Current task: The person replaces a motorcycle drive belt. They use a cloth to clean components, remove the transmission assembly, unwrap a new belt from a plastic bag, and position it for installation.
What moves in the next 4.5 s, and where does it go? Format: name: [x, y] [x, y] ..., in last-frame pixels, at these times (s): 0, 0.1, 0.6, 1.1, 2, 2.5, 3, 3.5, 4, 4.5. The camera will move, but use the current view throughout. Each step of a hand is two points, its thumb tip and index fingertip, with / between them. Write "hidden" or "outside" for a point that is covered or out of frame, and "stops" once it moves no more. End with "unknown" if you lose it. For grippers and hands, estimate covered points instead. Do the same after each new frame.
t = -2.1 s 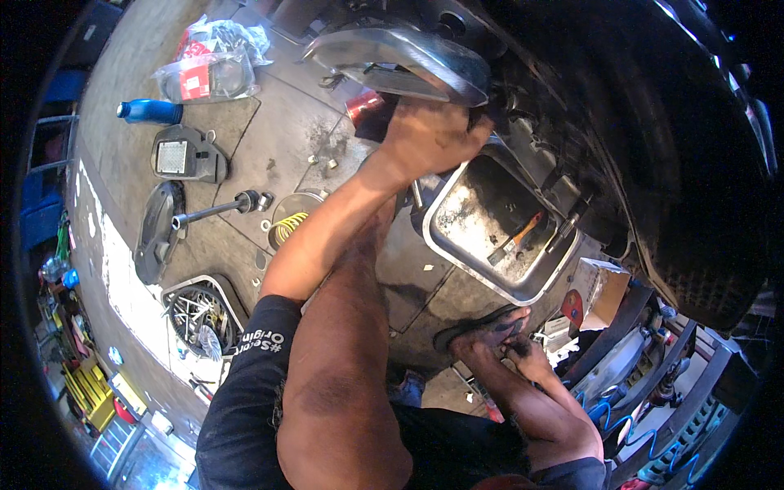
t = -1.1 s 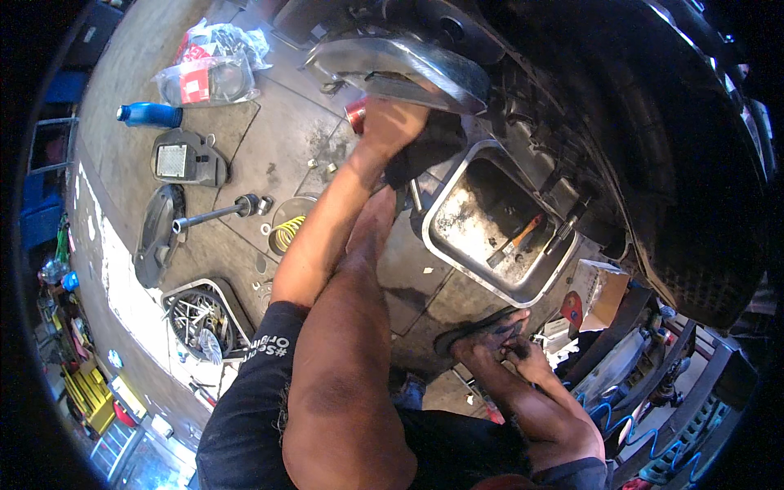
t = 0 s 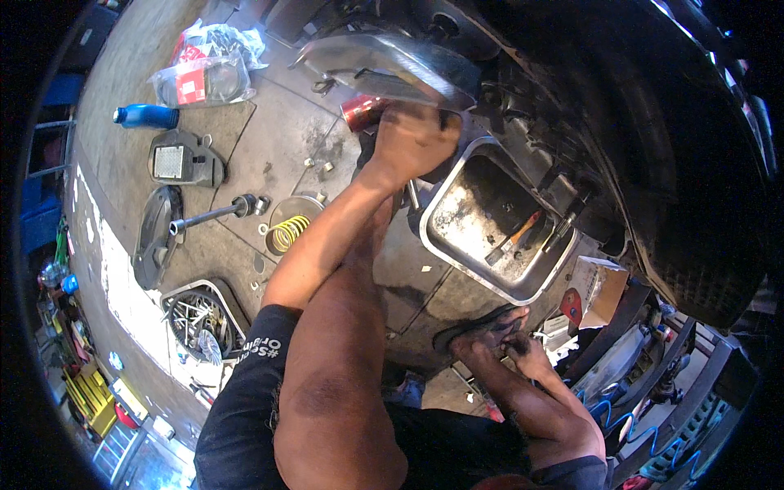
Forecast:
dark cleaning cloth: [370, 143] [434, 148] [368, 147] [438, 138] [428, 129] [450, 120] [430, 130] [393, 153] [418, 204] hidden
left hand: [451, 112]/[445, 102] [436, 98]/[431, 88] [449, 112]/[446, 97] [449, 88]/[453, 71] [407, 84]/[403, 57] [435, 80]/[414, 46] [409, 111]/[402, 84] [398, 177]/[387, 151] [406, 199]/[399, 169] unknown
right hand: [507, 350]/[506, 342] [507, 352]/[508, 343] [507, 350]/[507, 342] [504, 352]/[505, 343] [505, 351]/[505, 343] [506, 351]/[507, 344] [506, 353]/[506, 344] [506, 352]/[505, 344] [510, 341]/[512, 297] unknown

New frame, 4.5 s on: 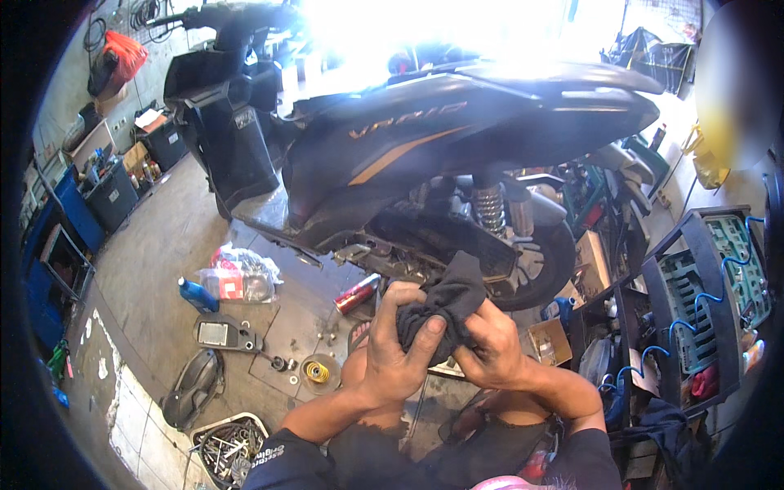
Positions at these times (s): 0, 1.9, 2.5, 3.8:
dark cleaning cloth: [441, 309] [398, 331] stops
left hand: [439, 319]/[420, 294] [378, 304]/[402, 298] stops
right hand: [453, 339]/[443, 311] [421, 346]/[414, 325] [421, 345]/[414, 324] [421, 339]/[444, 329]

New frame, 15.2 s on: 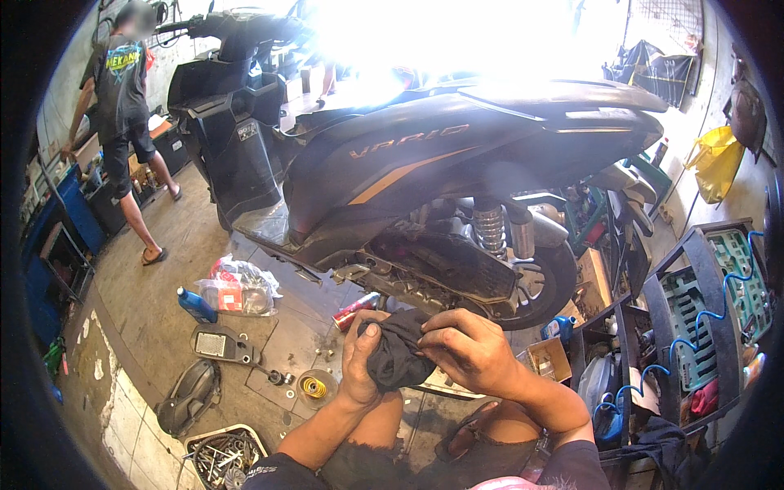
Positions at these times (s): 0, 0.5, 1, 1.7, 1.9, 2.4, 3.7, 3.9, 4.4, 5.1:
dark cleaning cloth: [398, 350] [397, 350] [402, 348] [381, 343] [400, 347] [393, 358] [326, 385] [301, 421] stops
drive belt in clear plastic bag with red label: [235, 298] [235, 298] [235, 298] [235, 298] [235, 298] [235, 298] [235, 298] [235, 298] [235, 298] [222, 285]
left hand: [371, 327]/[393, 320] [369, 327]/[392, 320] [397, 333]/[395, 313] [345, 318]/[399, 301] [376, 379]/[391, 307] [363, 311]/[395, 317] [321, 365]/[309, 359] [322, 374]/[314, 374] [275, 313]/[268, 306] [230, 279]/[221, 274]
right hand: [427, 354]/[425, 339] [426, 353]/[423, 340] [423, 355]/[409, 334] [398, 382]/[387, 358] [419, 377]/[414, 359] [412, 382]/[389, 352] [480, 330]/[496, 329] [467, 330]/[486, 326] [447, 316]/[464, 308] [419, 321]/[431, 307]

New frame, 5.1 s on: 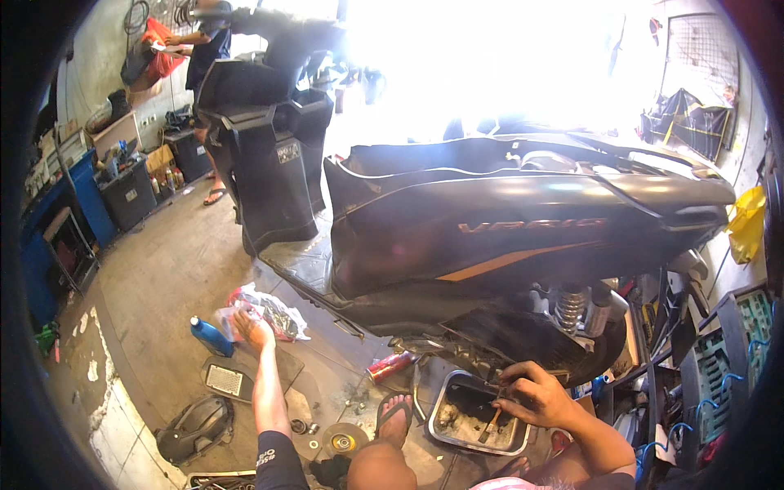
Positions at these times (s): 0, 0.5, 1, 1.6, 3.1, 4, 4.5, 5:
drive belt in clear plastic bag with red label: [243, 325] [322, 434] [541, 484] [548, 464] [575, 466] [574, 430] [567, 426] [565, 462]
left hand: [250, 315]/[239, 309] [284, 394]/[296, 379] [544, 449]/[579, 437] [558, 443]/[589, 433] [593, 434]/[588, 427] [588, 400]/[576, 391] [573, 400]/[572, 385] [566, 480]/[557, 443]
right hand: [498, 406]/[512, 392] [530, 435]/[543, 410] [541, 449]/[523, 439] [551, 443]/[548, 427] [556, 455]/[578, 436] [573, 423]/[600, 398] [565, 435]/[589, 415] [556, 460]/[542, 442]

